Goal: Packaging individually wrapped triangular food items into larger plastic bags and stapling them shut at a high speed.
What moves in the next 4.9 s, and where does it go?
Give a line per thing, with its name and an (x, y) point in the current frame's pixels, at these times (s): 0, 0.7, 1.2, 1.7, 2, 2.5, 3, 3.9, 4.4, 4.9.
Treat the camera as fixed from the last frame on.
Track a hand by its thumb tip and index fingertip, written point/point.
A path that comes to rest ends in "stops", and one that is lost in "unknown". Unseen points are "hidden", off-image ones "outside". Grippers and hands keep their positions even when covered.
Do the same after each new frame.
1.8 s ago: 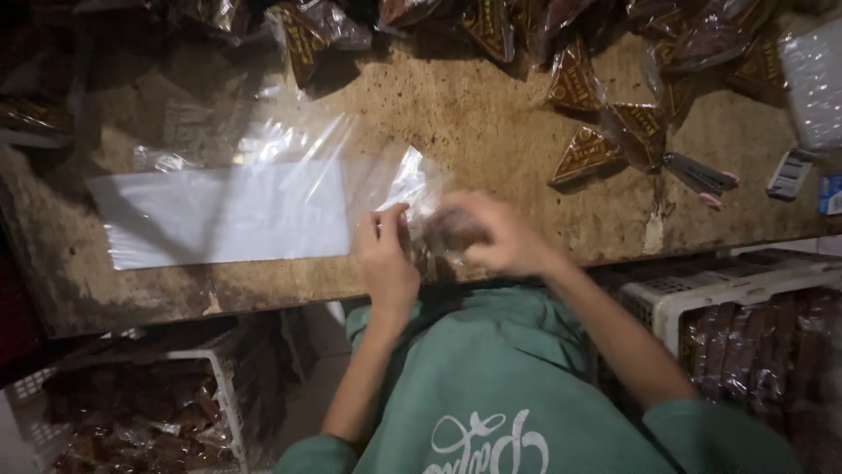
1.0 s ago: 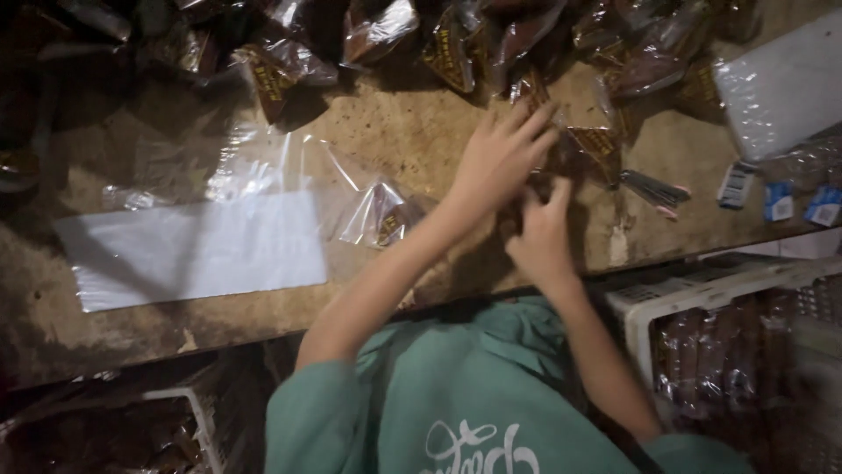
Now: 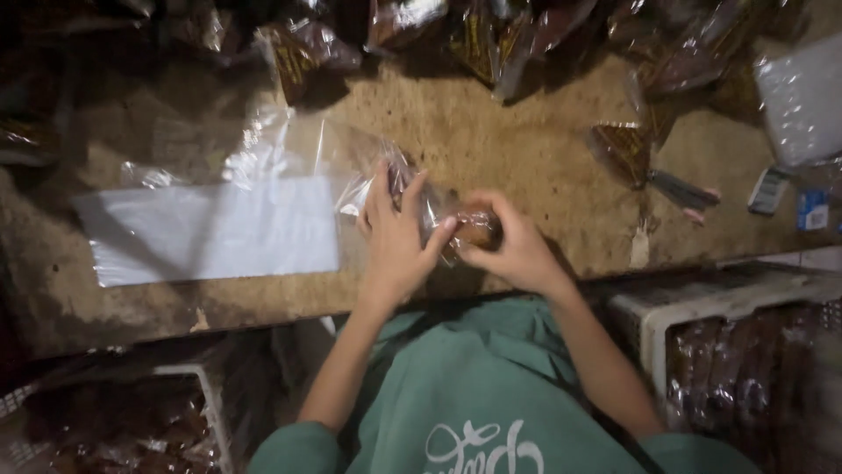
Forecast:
clear plastic bag: (382, 184) (369, 162) (349, 161) (380, 156) (393, 160) (376, 160) (380, 160) (379, 161) (391, 183) (392, 185)
wrapped brown triangular snack: (625, 149) (625, 149) (625, 149) (625, 149) (625, 149) (573, 148) (527, 151) (435, 194) hidden hidden
wrapped brown triangular snack: hidden (511, 56) (511, 56) (511, 56) (511, 56) (520, 39) (508, 163) hidden hidden hidden
wrapped brown triangular snack: hidden hidden hidden hidden hidden (588, 81) (588, 81) (588, 81) (577, 93) (511, 166)
left hand: (458, 223)/(426, 174) (426, 227)/(407, 182) (400, 201)/(364, 171) (446, 210)/(411, 199) (426, 161)/(390, 120) (518, 64)/(517, 22) (505, 226)/(494, 146) (439, 221)/(438, 224) (506, 68)/(460, 32) (505, 223)/(463, 159)
right hand: (459, 263)/(466, 198) (450, 220)/(437, 203) (417, 177)/(404, 159) (496, 168)/(504, 182) (423, 226)/(421, 192) (558, 171)/(559, 135) (495, 159)/(556, 109) (459, 221)/(452, 191) (567, 96)/(568, 80) (500, 177)/(522, 140)

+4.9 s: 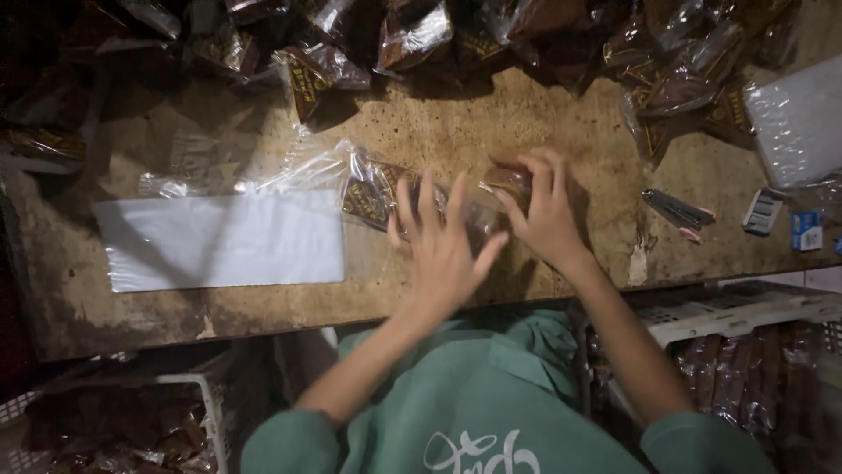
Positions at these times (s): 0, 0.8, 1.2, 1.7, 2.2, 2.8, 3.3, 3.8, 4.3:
clear plastic bag: (395, 198) (374, 180) (353, 160) (347, 160) (355, 168) (384, 183) (381, 174) (380, 176) (384, 194)
wrapped brown triangular snack: (510, 182) (420, 209) hidden hidden hidden hidden hidden hidden hidden
wrapped brown triangular snack: (413, 41) (413, 41) (413, 41) (405, 11) (485, 111) (473, 230) (453, 202) hidden hidden
left hand: (504, 236)/(464, 174) (422, 246)/(415, 242) (380, 240)/(398, 231) (406, 227)/(397, 192) (410, 230)/(402, 193) (433, 248)/(428, 247) (469, 223)/(437, 225) (496, 247)/(484, 246) (514, 267)/(502, 262)
right hand: (499, 192)/(520, 157) (449, 233)/(437, 188) (417, 98)/(401, 66) (385, 40)/outside (443, 144)/(495, 64) (464, 214)/(457, 212) (477, 236)/(477, 186) (467, 291)/(453, 247) (477, 273)/(467, 243)

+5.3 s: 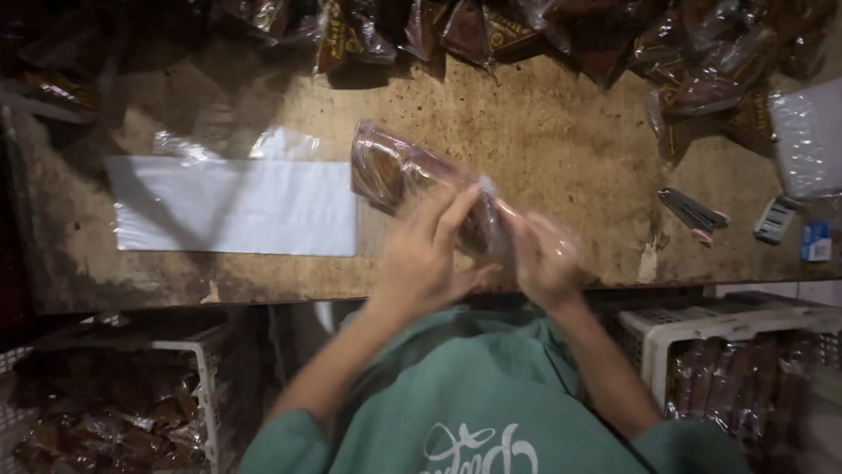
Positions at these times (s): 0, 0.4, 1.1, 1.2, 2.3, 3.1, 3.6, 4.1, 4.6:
clear plastic bag: (434, 191) (528, 224) (527, 234) (511, 244) (556, 254) (566, 230) (569, 225) (536, 212) (539, 216)
pink and metal stapler: (692, 215) (692, 215) (692, 215) (692, 215) (692, 215) (709, 180) (703, 186) (632, 251) (672, 247)
left hand: (505, 269)/(483, 187) (528, 258)/(529, 191) (506, 241)/(501, 247) (510, 276)/(495, 209) (581, 250)/(562, 239) (574, 224)/(562, 227) (577, 233)/(568, 208) (573, 235)/(556, 235) (601, 280)/(608, 252)
right hand: (514, 220)/(501, 213) (811, 237)/(767, 223) (588, 218)/(585, 246) (565, 219)/(554, 245) (566, 258)/(544, 253) (751, 167)/(710, 159) (736, 178)/(729, 124) (675, 255)/(643, 235) (767, 237)/(683, 240)

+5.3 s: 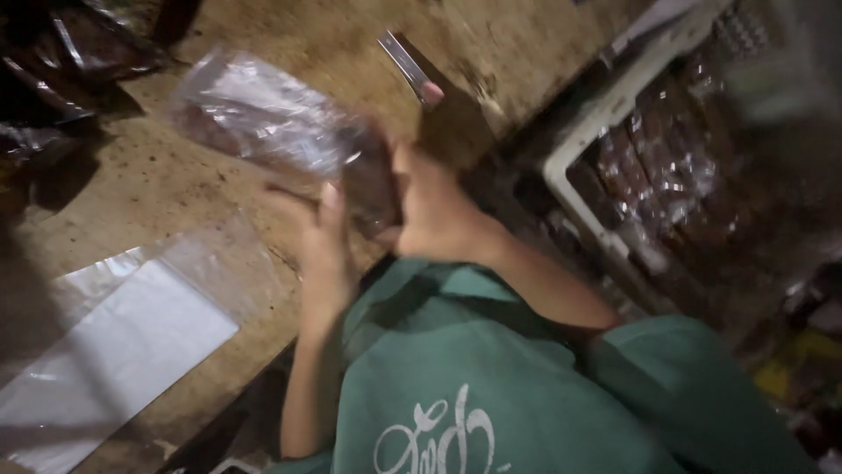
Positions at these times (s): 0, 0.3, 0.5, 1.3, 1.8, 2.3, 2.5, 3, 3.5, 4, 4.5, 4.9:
clear plastic bag: (289, 132) (653, 147) (692, 212) hidden hidden hidden hidden hidden hidden hidden hidden hidden
clear plastic bag: hidden hidden (137, 342) (146, 291) (97, 333) (180, 260) (144, 278) (161, 281) (176, 279) (151, 283) (181, 252) (223, 251)
pink and metal stapler: (410, 68) (410, 68) (410, 68) (399, 61) (363, 68) stops
wrapped brown triangular snack: hidden hidden hidden hidden hidden hidden (131, 155) (164, 129) (249, 165) (304, 224) (223, 241) (245, 248)
wrapped brown triangular snack: hidden hidden hidden hidden hidden hidden hidden hidden (120, 162) (120, 162) (120, 162) (95, 138)
wrapped brown triangular snack: hidden hidden hidden hidden hidden hidden hidden (249, 29) (251, 53) stops
left hand: (338, 186)/(250, 184) (307, 230)/(223, 200) (257, 281)/(188, 277) (217, 257)/(232, 272) (167, 257)/(178, 307) (238, 218)/(226, 217) (303, 259)/(271, 261) (162, 171)/(125, 121) (265, 255)/(238, 259) (262, 286)/(248, 285) (273, 272)/(263, 271) (144, 159)/(141, 132)
right hand: (354, 234)/(361, 110) (649, 179)/(726, 116) (725, 246)/(725, 230) (330, 137)/(318, 75) unknown

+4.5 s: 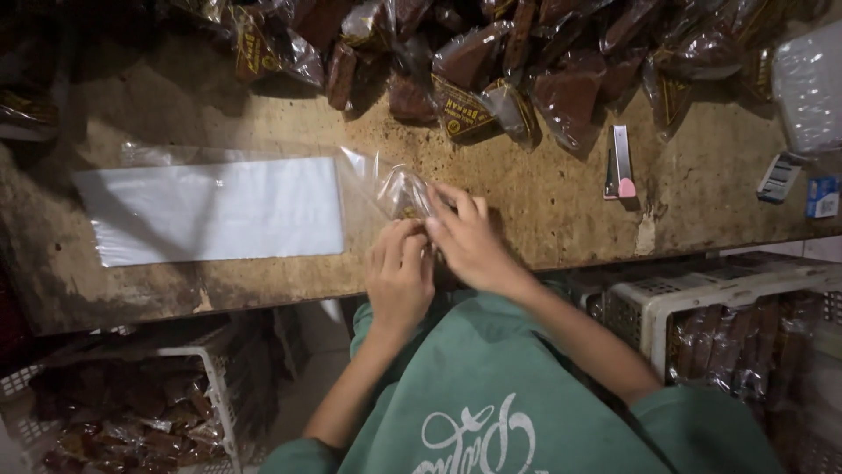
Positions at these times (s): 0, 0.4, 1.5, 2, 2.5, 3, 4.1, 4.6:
clear plastic bag: (382, 184) (403, 204) (376, 171) (371, 155) (369, 157) (381, 162) (376, 152) (401, 183)
wrapped brown triangular snack: (410, 198) (419, 213) (416, 192) hidden hidden hidden hidden hidden
wrapped brown triangular snack: (460, 111) (463, 105) (468, 223) hidden hidden hidden hidden hidden
wrapped brown triangular snack: (412, 99) (404, 75) (470, 207) hidden hidden hidden hidden hidden
wrapped brown triangular snack: (512, 112) (512, 112) (512, 112) (512, 112) (506, 102) (442, 75) (423, 173) hidden
wrapped brown triangular snack: (567, 105) (567, 105) (567, 105) (567, 105) (567, 105) (567, 105) (567, 105) (539, 124)
left hand: (430, 246)/(425, 240) (411, 107)/(428, 90) (480, 266)/(449, 187) (405, 219)/(413, 169) (381, 191)/(369, 113) (394, 208)/(415, 168) (454, 219)/(442, 211) (417, 68)/(392, 39)
right hand: (436, 215)/(431, 190) (459, 145)/(449, 126) (454, 243)/(474, 197) (449, 206)/(434, 172) (472, 101)/(509, 94) (447, 127)/(438, 83) (449, 199)/(446, 176) (523, 132)/(541, 95)

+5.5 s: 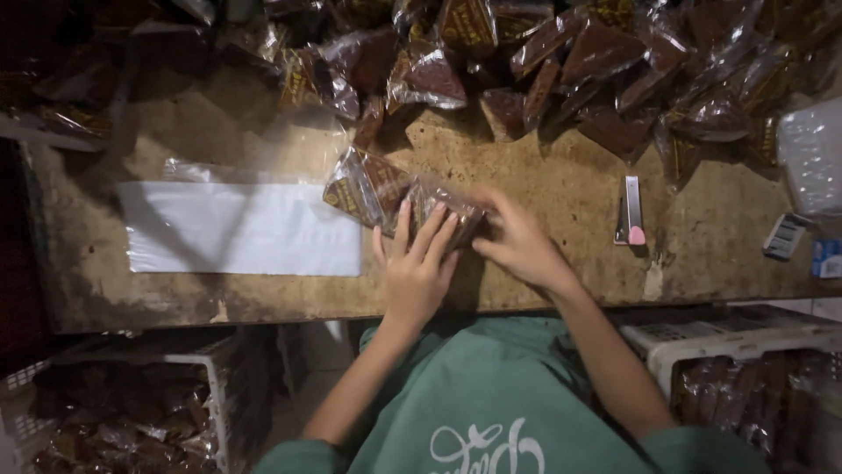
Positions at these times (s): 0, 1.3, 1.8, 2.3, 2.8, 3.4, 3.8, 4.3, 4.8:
clear plastic bag: (395, 198) (384, 197) (343, 174) (361, 185) (384, 188) (446, 208) (507, 259) (504, 245) (516, 266)
wrapped brown triangular snack: hidden (382, 112) (453, 173) (454, 268) (455, 211) hidden hidden hidden hidden
wrapped brown triangular snack: hidden (473, 189) (445, 191) (454, 279) hidden hidden hidden hidden hidden
left hand: (456, 250)/(453, 215) (383, 120)/(366, 91) (434, 211)/(422, 172) (424, 259)/(423, 253) (469, 239)/(462, 238) (521, 296)/(515, 246) (528, 292)/(543, 234) (506, 275)/(501, 219) (500, 277)/(493, 266)
right hand: (465, 253)/(461, 198) (483, 194)/(474, 173) (429, 197)/(458, 143) (466, 285)/(450, 249) (477, 239)/(467, 212) (553, 219)/(516, 218) (637, 276)/(664, 213) (586, 281)/(619, 228) (574, 238)/(575, 280)

